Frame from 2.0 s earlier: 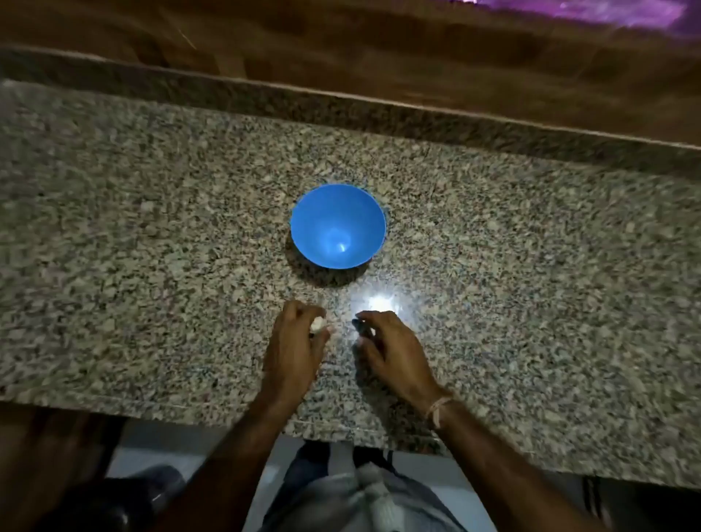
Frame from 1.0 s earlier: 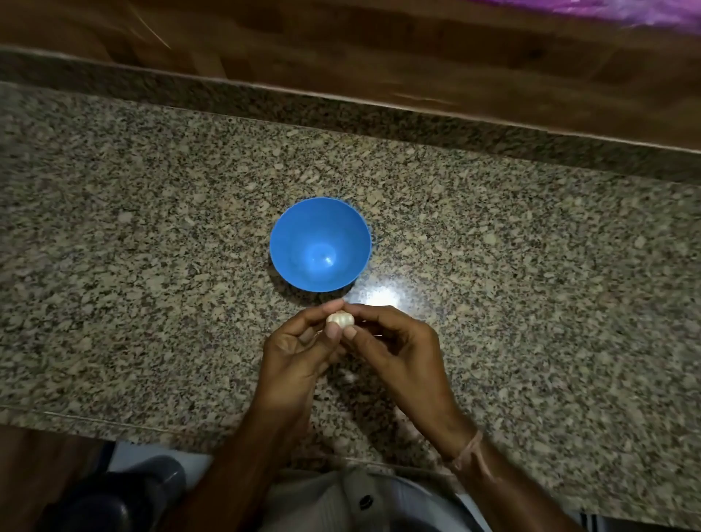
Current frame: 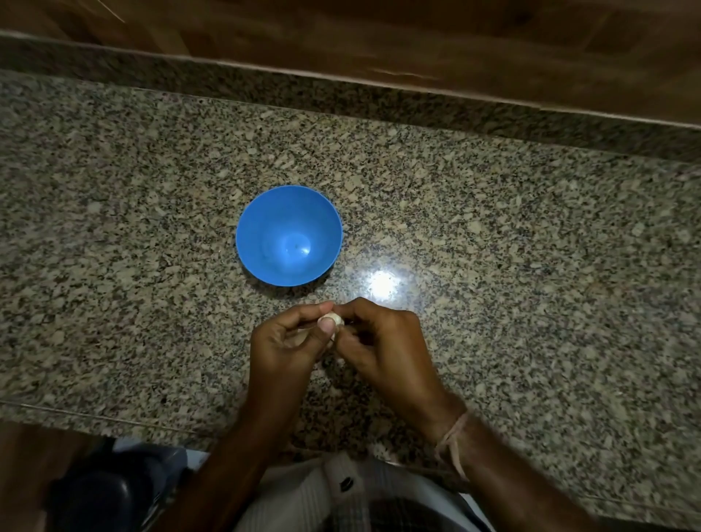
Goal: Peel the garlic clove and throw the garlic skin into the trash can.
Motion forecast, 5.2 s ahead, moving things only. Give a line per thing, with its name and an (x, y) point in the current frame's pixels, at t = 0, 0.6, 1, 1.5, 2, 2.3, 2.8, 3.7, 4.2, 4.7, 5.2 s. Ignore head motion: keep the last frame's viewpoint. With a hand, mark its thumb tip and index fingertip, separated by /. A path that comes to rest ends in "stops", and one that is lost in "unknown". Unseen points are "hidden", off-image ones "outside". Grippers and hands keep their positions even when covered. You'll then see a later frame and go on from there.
white garlic bulb with stem: (331, 322) (331, 329) (330, 350) (306, 326) (295, 329) stops
small garlic clove: hidden hidden hidden hidden hidden hidden hidden hidden (333, 373) (341, 366) (348, 360)
left hand: (328, 324)/(330, 309) (332, 332)/(332, 316) (327, 347)/(328, 332) (309, 336)/(310, 314) (327, 382)/(317, 367) (327, 372)/(327, 373) (323, 367)/(332, 388) (327, 357)/(327, 383) (332, 360)/(328, 388) (341, 362)/(345, 386) (355, 347)/(353, 377)
right hand: (336, 325)/(332, 315) (340, 328)/(336, 318) (335, 342)/(329, 337) (354, 359)/(351, 358) (356, 375)/(351, 377) (353, 377)/(348, 378) (334, 370)/(337, 395) (335, 367)/(336, 391) (335, 374)/(336, 380) (353, 362)/(357, 387) (361, 345)/(362, 374)

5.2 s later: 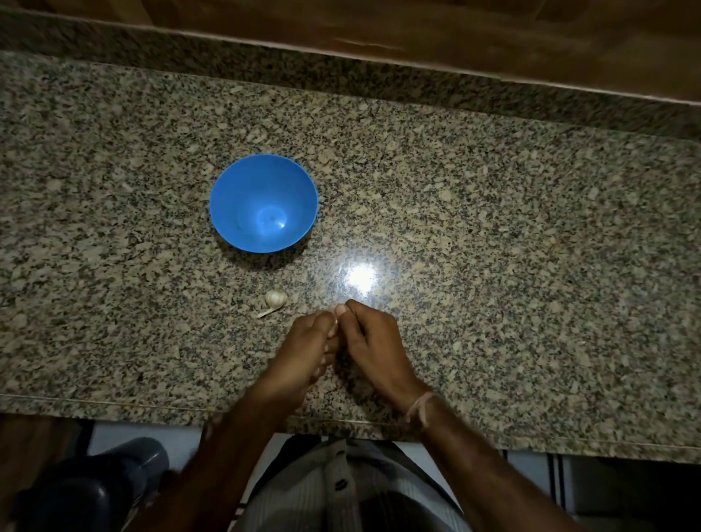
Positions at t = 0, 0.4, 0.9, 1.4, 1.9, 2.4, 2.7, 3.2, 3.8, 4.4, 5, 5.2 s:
left hand: (335, 308)/(334, 335) (331, 301)/(335, 328) (323, 301)/(333, 326) (322, 300)/(323, 327) (324, 313)/(329, 313) (324, 315)/(329, 314) (325, 316)/(325, 318) (326, 323)/(328, 327) (322, 332)/(329, 334) (323, 325)/(330, 334) (317, 321)/(323, 325) (319, 321)/(321, 321)
right hand: (341, 305)/(343, 332) (341, 299)/(345, 326) (336, 300)/(339, 329) (332, 300)/(337, 329) (338, 298)/(348, 325) (337, 301)/(343, 328) (337, 307)/(328, 324) (337, 325)/(333, 326) (339, 331)/(335, 330) (335, 328)/(332, 325) (335, 320)/(328, 319) (327, 325)/(325, 323)

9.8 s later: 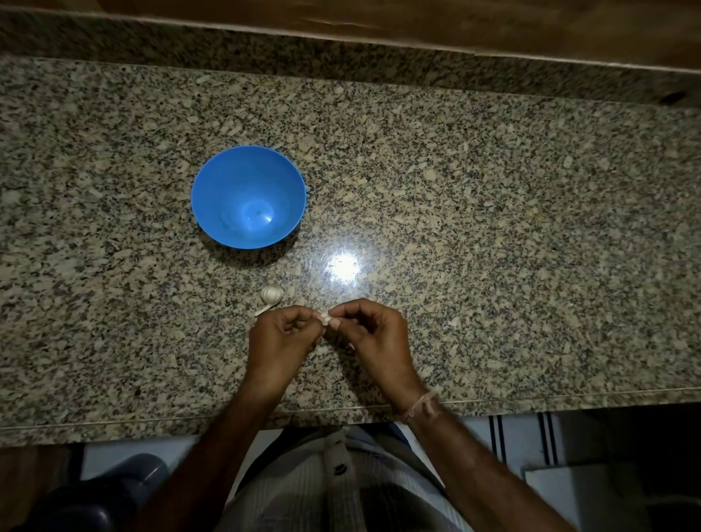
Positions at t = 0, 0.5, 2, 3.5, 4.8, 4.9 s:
left hand: (321, 321)/(328, 323) (325, 324)/(329, 328) (322, 309)/(332, 321) (328, 313)/(334, 311) stops

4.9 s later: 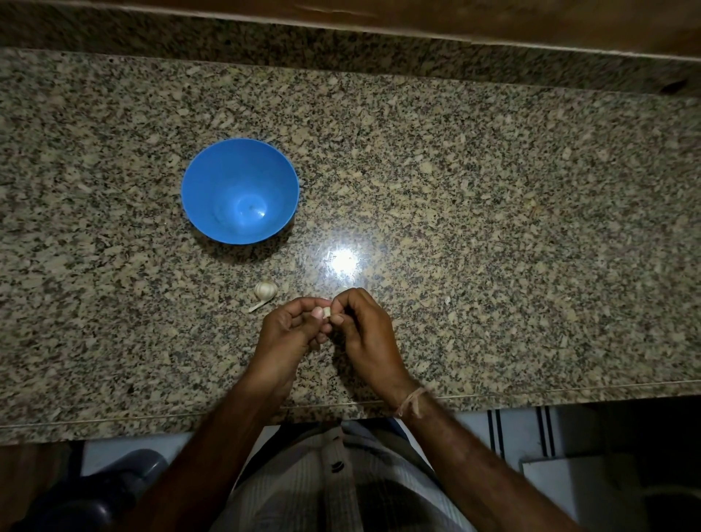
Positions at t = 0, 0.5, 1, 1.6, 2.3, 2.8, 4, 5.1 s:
small garlic clove: (326, 312) (324, 310) (294, 321) (257, 334) (267, 324) (267, 324) hidden hidden
papery garlic skin: hidden hidden (318, 312) (349, 322) (417, 322) (468, 317) outside hidden
left hand: (322, 311)/(331, 307) (317, 307)/(326, 309) (296, 319)/(302, 313) (277, 332)/(270, 317) (322, 315)/(327, 322) (330, 303)/(327, 310) outside outside
right hand: (338, 315)/(335, 319) (338, 311)/(329, 301) (327, 312)/(325, 313) (352, 326)/(347, 314) (420, 325)/(415, 313) (455, 317)/(462, 292) outside outside

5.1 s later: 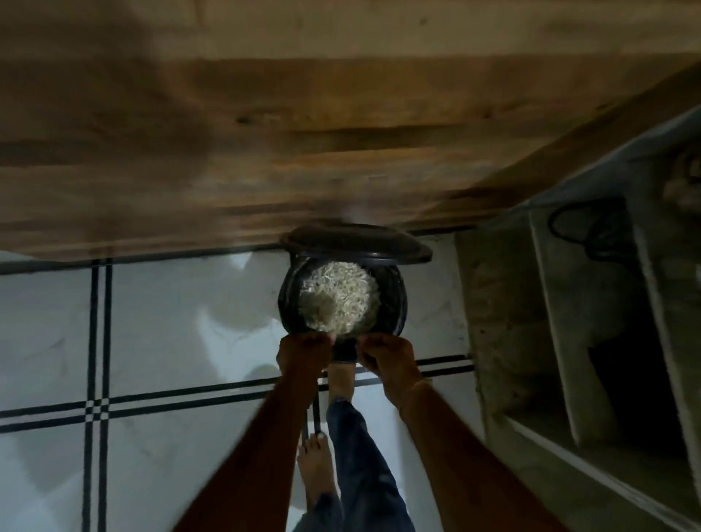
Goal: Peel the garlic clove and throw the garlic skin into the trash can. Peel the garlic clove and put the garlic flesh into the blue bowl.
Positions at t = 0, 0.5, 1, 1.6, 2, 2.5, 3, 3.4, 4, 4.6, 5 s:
left hand: (332, 336)/(330, 342) (371, 306)/(352, 298) unknown
right hand: (360, 355)/(358, 349) (449, 324)/(399, 313) unknown

